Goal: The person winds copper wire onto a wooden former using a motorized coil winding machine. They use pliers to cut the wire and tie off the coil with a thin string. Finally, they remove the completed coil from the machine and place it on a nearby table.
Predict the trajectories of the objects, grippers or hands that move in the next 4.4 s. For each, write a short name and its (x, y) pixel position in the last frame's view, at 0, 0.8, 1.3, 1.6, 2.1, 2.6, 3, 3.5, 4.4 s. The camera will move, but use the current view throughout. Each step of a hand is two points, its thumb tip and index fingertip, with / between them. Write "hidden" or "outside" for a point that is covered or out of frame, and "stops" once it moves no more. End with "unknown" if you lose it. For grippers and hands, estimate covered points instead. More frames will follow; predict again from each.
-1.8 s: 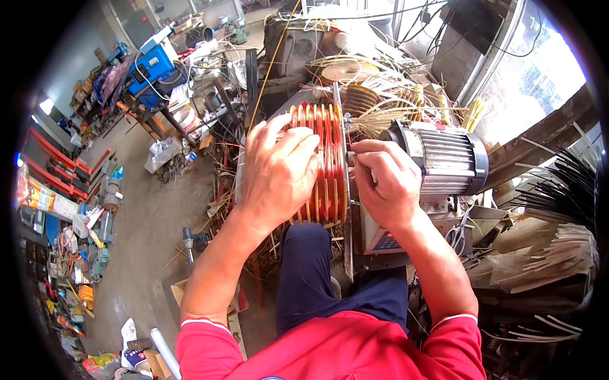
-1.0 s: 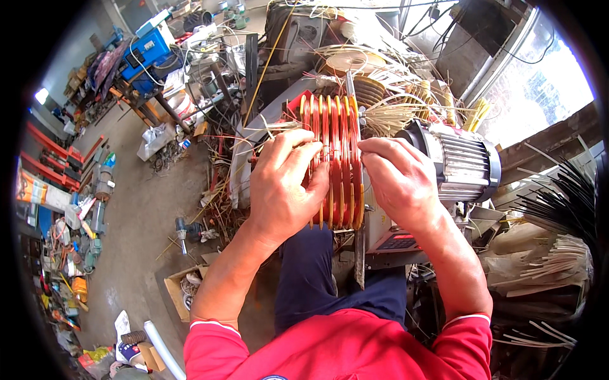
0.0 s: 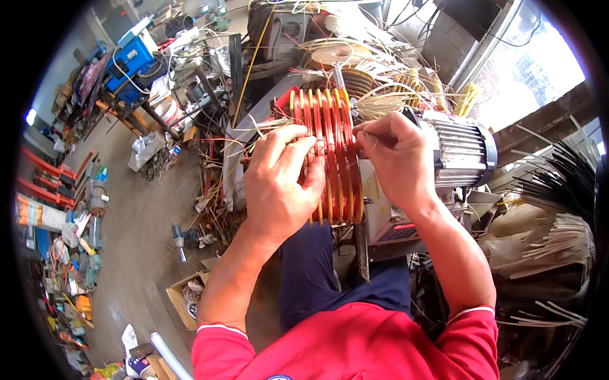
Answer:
left hand: (315, 161)/(312, 140) (332, 123)/(329, 118) (334, 127)/(327, 125) (322, 129)/(321, 120) (326, 113)/(330, 117) (327, 129)/(325, 132) (330, 126)/(341, 116) (311, 118)/(324, 109) (235, 132)/(244, 124)
right hand: (360, 135)/(363, 135) (357, 111)/(355, 115) (334, 137)/(342, 129) (336, 136)/(342, 132) (336, 137)/(340, 132) (335, 130)/(343, 118) (335, 145)/(343, 135) (344, 135)/(355, 128) (410, 259)/(421, 242)

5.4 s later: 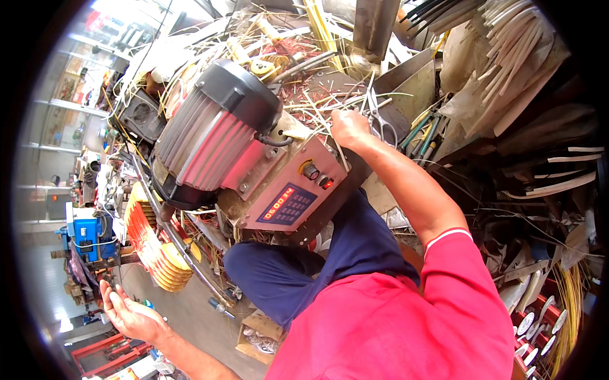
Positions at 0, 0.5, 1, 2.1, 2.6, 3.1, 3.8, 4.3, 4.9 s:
short thin tie wire: hidden hidden hidden hidden hidden (338, 129) (231, 297) (187, 305) (176, 224)
left hand: (110, 297)/(105, 285) (114, 298)/(109, 287) (120, 302)/(117, 292) (117, 304)/(113, 292) (115, 298)/(114, 288) (115, 298)/(113, 287) (237, 303)/(217, 299) (190, 300)/(188, 295) (144, 245)/(136, 234)
right hand: (338, 123)/(339, 123) (344, 121)/(342, 116) (331, 103)/(330, 99) (354, 103)/(350, 101) (345, 143)/(346, 145) (341, 140)/(344, 141) (237, 290)/(228, 293) (200, 315)/(185, 322) (186, 224)/(180, 227)

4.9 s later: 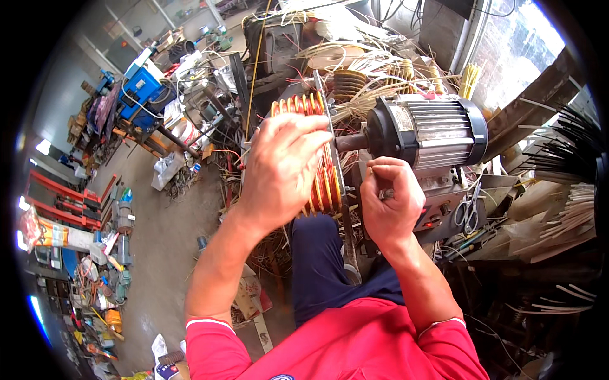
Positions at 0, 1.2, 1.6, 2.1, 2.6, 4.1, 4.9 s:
short thin tie wire: (364, 163) (349, 163) (353, 174) (354, 178) (351, 166) (325, 141) hidden
left hand: (315, 149)/(323, 133) (313, 174)/(314, 147) (312, 175)/(313, 147) (314, 174)/(313, 148) (313, 175)/(314, 148) (318, 137)/(314, 135) (317, 137)/(315, 136)
right hand: (369, 172)/(375, 170) (357, 164)/(359, 167) (367, 169)/(368, 173) (369, 173)/(368, 178) (364, 166)/(366, 170) (330, 144)/(337, 137) (341, 143)/(343, 139)

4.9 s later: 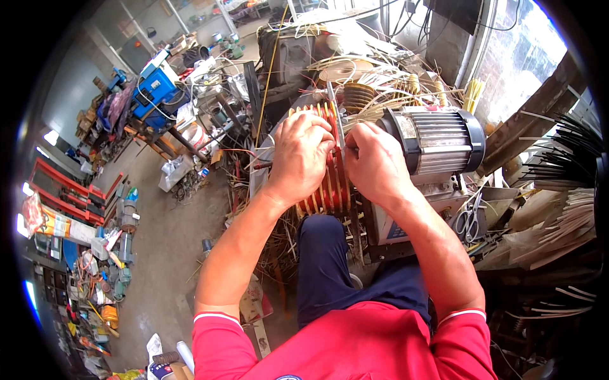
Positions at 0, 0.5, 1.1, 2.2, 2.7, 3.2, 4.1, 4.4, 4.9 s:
left hand: (331, 142)/(329, 141) (331, 152)/(329, 148) (330, 145)/(329, 141) (334, 141)/(333, 135) (335, 138)/(339, 134) (335, 151)/(323, 142) (269, 205)/(265, 193) (334, 234)/(337, 226) (351, 222)/(348, 219)
right hand: (352, 148)/(354, 144) (364, 146)/(363, 135) (350, 147)/(354, 144) (350, 145)/(346, 135) (340, 153)/(346, 139) (357, 155)/(361, 150) (338, 150)/(347, 112) (347, 250)/(350, 215) (394, 268)/(398, 246)

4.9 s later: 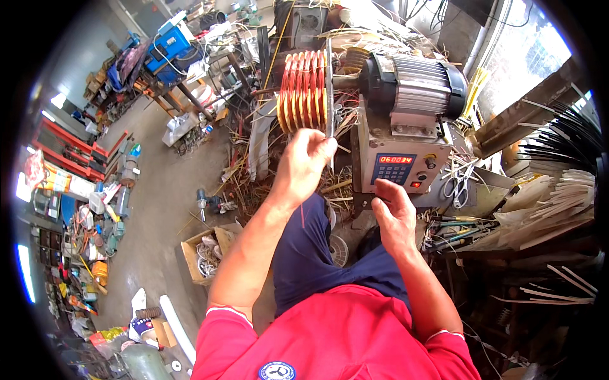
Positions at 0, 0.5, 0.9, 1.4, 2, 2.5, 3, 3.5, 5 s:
left hand: (328, 138)/(326, 141) (355, 178)/(357, 177) (327, 230)/(332, 227) (326, 144)/(329, 140) (288, 247)/(292, 247) (271, 100)/(277, 102) (260, 119)/(261, 121) (264, 139)/(265, 142) (281, 214)/(286, 218)
right hand: (372, 203)/(378, 183) (377, 203)/(377, 192) (327, 191)/(324, 176) (330, 215)/(324, 204) (338, 140)/(327, 144) (341, 141)/(329, 143) (340, 143)/(327, 145) (338, 143)/(326, 146) (328, 187)/(327, 181)

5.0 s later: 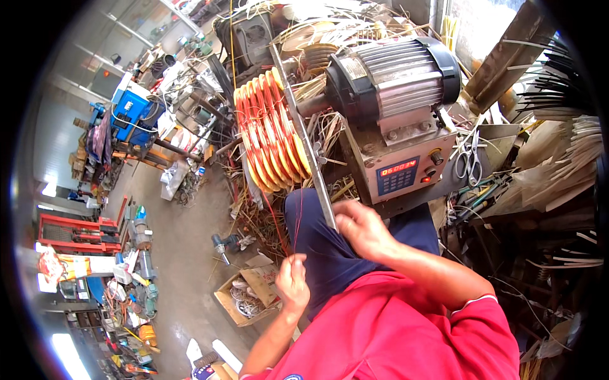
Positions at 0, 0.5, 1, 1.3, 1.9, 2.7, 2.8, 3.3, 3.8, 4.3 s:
small steel bolt: (321, 159) (317, 149) (317, 152) (317, 154) (317, 151) (317, 146) (316, 152) (314, 147) (315, 156) (318, 146)
left hand: (296, 258)/(303, 258) (253, 234)/(250, 221) (258, 158)/(281, 145) (250, 188)/(260, 180) (257, 155)/(273, 141) (268, 162)/(271, 139) (278, 165)/(272, 142) (288, 167)/(276, 143) stops
right hand: (334, 221)/(331, 213) (324, 161)/(322, 149) (336, 167)/(330, 156) (326, 149)/(332, 154) (335, 152)/(325, 146) (332, 150)/(332, 139) (325, 156)/(323, 148) (324, 151)/(327, 142) (328, 157)/(324, 144) (327, 148)/(326, 135)

